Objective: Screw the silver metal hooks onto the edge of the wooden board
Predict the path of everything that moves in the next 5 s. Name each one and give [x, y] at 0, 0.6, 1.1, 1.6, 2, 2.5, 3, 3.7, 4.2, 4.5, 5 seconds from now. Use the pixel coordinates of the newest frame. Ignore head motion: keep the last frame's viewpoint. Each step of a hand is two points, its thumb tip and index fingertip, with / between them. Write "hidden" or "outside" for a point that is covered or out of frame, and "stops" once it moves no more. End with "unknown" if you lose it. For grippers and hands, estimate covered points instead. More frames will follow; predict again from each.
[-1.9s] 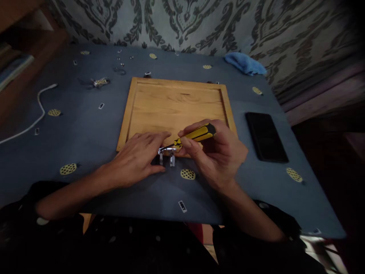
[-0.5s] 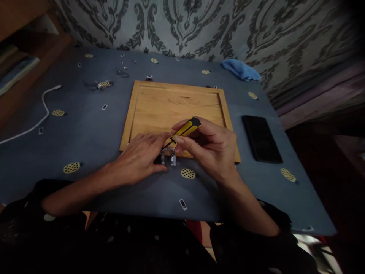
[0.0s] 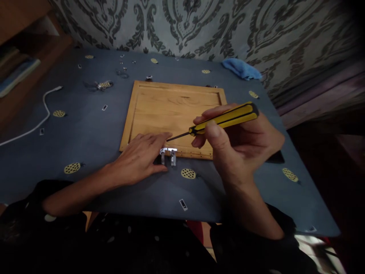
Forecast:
yellow and black screwdriver: [217, 123] [191, 135] [186, 134] [183, 133] [183, 132] [208, 122] [208, 129] [216, 133] [209, 134] [208, 134] [207, 136]
left hand: [164, 166]/[171, 136] [164, 165]/[170, 138] [165, 165]/[171, 139] [164, 165]/[168, 143] [164, 164]/[170, 140] [164, 165]/[171, 137] [166, 168]/[173, 137] [173, 167]/[180, 139] stops
right hand: [200, 124]/[200, 121] [180, 138]/[179, 132] [173, 139]/[173, 136] [175, 140]/[166, 133] [176, 139]/[168, 128] [195, 126]/[192, 120] [196, 131]/[196, 123] [200, 135]/[199, 128] [197, 136]/[196, 130] [195, 137]/[194, 130] [189, 143]/[194, 138]

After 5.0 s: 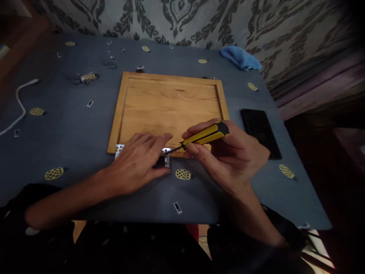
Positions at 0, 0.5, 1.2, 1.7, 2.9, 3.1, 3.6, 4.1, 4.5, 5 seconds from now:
yellow and black screwdriver: [201, 137] [200, 142] [199, 139] [200, 144] [200, 146] [199, 142] [200, 146] stops
right hand: [181, 144]/[186, 139] [187, 148]/[183, 134] [193, 143]/[188, 127] [186, 146]/[192, 139] [187, 148]/[192, 136] [194, 146]/[188, 130] [188, 151]/[193, 138] [186, 153]/[190, 141] [191, 148]/[196, 141] [191, 144]/[202, 145]

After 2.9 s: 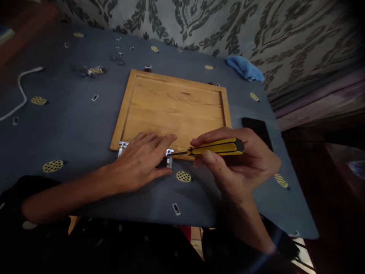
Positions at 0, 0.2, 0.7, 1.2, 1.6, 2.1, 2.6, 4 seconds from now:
yellow and black screwdriver: [211, 149] [211, 146] [211, 150] [209, 151] [211, 149] [211, 150] [217, 146] [197, 144]
right hand: [197, 150]/[203, 138] [205, 149]/[200, 133] [198, 153]/[204, 141] [197, 156]/[202, 144] [202, 150]/[207, 144] [202, 147]/[212, 149] [214, 138]/[227, 145] [180, 150]/[186, 143]

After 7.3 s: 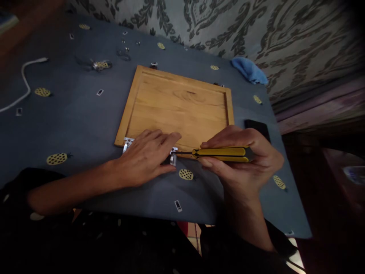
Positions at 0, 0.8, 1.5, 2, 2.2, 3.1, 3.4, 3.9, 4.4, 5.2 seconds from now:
yellow and black screwdriver: [217, 154] [220, 157] [221, 151] [217, 154] [217, 154] [214, 155] [214, 156] [214, 156] [240, 152] [217, 151]
right hand: [190, 155]/[212, 153] [196, 156]/[217, 152] [203, 146]/[214, 148] [196, 151]/[209, 147] [195, 152]/[208, 144] [193, 159]/[204, 149] [193, 158]/[206, 152] [193, 158]/[207, 153] [231, 149]/[228, 143] [200, 149]/[207, 147]

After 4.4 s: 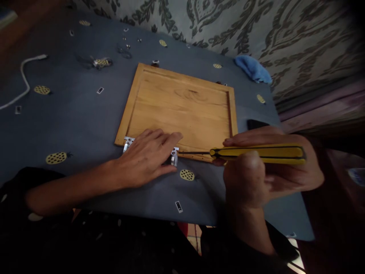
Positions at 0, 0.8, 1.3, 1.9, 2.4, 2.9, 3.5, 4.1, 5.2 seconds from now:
yellow and black screwdriver: [245, 154] [220, 152] [220, 152] [270, 143] [251, 141] [229, 142] [223, 146] [223, 145] [228, 147]
right hand: [235, 150]/[232, 145] [203, 150]/[210, 148] [202, 151]/[207, 150] [283, 136]/[259, 135] [245, 136]/[238, 138] [216, 137]/[215, 142] [205, 144]/[211, 145] [199, 143]/[215, 150] [210, 144]/[218, 151]

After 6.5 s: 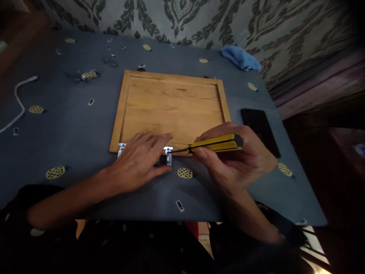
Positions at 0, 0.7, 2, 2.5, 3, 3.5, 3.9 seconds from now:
yellow and black screwdriver: [210, 145] [206, 148] [250, 142] [216, 139] [208, 141] [206, 144] [205, 144]
right hand: [190, 145]/[203, 153] [184, 156]/[187, 144] [219, 138]/[221, 140] [191, 140]/[202, 144] [183, 145]/[195, 146] [179, 152]/[191, 150] [179, 152]/[192, 151]

